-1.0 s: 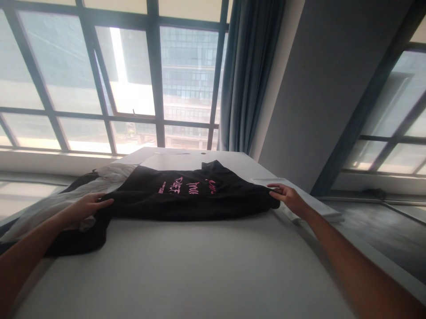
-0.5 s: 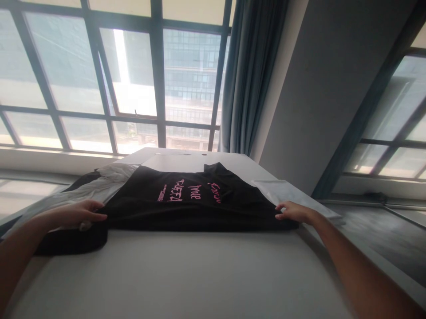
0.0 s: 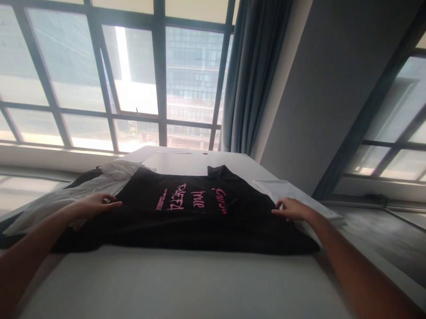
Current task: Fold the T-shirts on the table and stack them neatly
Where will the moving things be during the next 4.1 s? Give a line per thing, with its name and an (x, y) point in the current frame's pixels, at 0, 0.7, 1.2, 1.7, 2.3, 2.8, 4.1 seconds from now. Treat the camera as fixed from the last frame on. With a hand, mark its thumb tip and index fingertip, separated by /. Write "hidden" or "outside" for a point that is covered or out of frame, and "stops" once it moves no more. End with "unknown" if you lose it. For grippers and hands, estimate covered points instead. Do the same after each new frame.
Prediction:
black T-shirt with pink lettering: (196, 211) (192, 208) (189, 208) (187, 210) (186, 215) (191, 209) (189, 212)
left hand: (122, 205)/(114, 204) (125, 187)/(123, 186) (130, 202)/(125, 193) unknown
right hand: (271, 215)/(276, 213) (242, 187)/(241, 185) (234, 195)/(236, 189) (232, 179)/(237, 177) (226, 174)/(228, 173) (244, 179)/(243, 176) (250, 196)/(256, 191)

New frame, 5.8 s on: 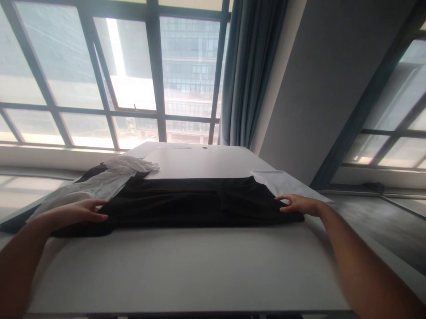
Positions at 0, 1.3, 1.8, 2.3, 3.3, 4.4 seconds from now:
black T-shirt with pink lettering: (196, 202) (193, 204) (200, 204) (202, 205) (214, 210) (203, 186)
right hand: (278, 210)/(272, 201) (262, 201)/(260, 197) (263, 194)/(275, 200) (254, 204)/(265, 202) unknown

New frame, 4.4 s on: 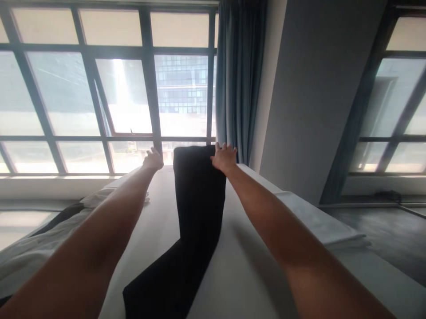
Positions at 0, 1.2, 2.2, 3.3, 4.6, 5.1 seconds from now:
black T-shirt with pink lettering: (196, 226) (191, 254) (205, 270) (194, 298) (202, 242) (200, 242)
left hand: (173, 159)/(167, 153) (173, 263)/(172, 257) outside/(173, 310) outside (179, 257)/(180, 235) (186, 277)/(186, 247)
right hand: (212, 158)/(218, 143) (218, 244)/(213, 241) (262, 279)/(242, 258) outside (227, 244)/(224, 228) (216, 264)/(215, 240)

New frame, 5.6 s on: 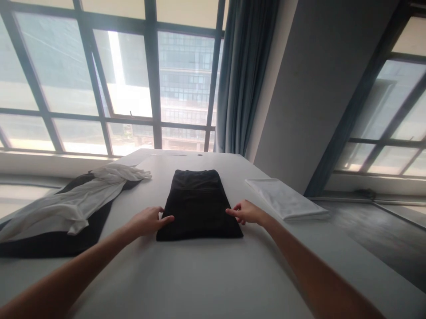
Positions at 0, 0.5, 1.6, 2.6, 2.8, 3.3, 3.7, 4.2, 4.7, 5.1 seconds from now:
black T-shirt with pink lettering: (198, 204) (199, 202) (199, 210) (199, 206) (199, 206) (197, 207) (197, 207) (198, 206) (198, 206) (198, 214)
right hand: (224, 211)/(232, 215) (226, 203)/(229, 208) (226, 219)/(231, 227) (225, 201)/(227, 192) (209, 212)/(209, 201) (206, 217)/(208, 205) (221, 209)/(217, 204) (232, 217)/(222, 208) (233, 208)/(229, 211) (242, 213)/(240, 213)

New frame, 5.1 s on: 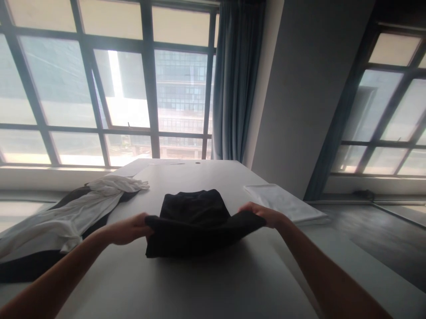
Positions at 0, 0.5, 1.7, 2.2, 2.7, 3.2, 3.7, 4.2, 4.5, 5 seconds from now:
black T-shirt with pink lettering: (196, 226) (195, 225) (193, 221) (192, 221) (192, 223) (216, 204) (268, 169) (284, 204) (279, 207) (279, 207)
white T-shirt: (75, 214) (75, 214) (75, 214) (75, 214) (75, 214) (75, 214) (75, 214) (75, 214) (75, 214) (66, 221)
left hand: (158, 229)/(152, 237) (167, 220)/(165, 207) (189, 217)/(186, 207) (172, 208)/(167, 202) (156, 215)/(159, 212) (159, 219)/(159, 213) (159, 219)/(159, 213) (160, 224)/(155, 214) (140, 204)/(138, 200) (111, 203)/(104, 208)
right hand: (241, 223)/(239, 222) (220, 213)/(219, 206) (198, 214)/(200, 205) (207, 207)/(212, 200) (215, 209)/(217, 212) (237, 185)/(240, 178) (287, 170)/(295, 170) (297, 206)/(317, 202) (274, 201)/(276, 197) (261, 206)/(262, 204)

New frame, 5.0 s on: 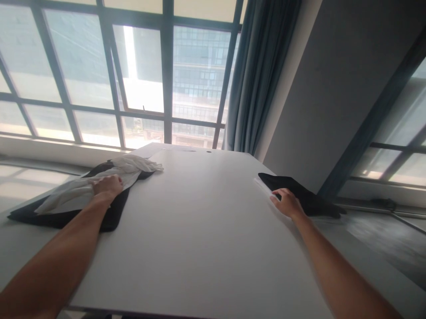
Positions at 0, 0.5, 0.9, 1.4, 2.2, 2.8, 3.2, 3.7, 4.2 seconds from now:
white T-shirt: (99, 186) (162, 187) (208, 204) (201, 208) (208, 210) (208, 209) (207, 223) (210, 220) (204, 215)
left hand: (133, 177)/(127, 181) (191, 198)/(192, 200) (198, 224)/(204, 209) (177, 201)/(172, 196) (173, 199)/(171, 194) (169, 198)/(169, 194) (157, 206)/(162, 202) (160, 213)/(159, 196) (156, 197)/(146, 199)
right hand: (272, 196)/(273, 194) (255, 196)/(254, 193) (227, 206)/(224, 204) (239, 197)/(244, 200) (265, 211)/(251, 200) (258, 199)/(256, 205) unknown

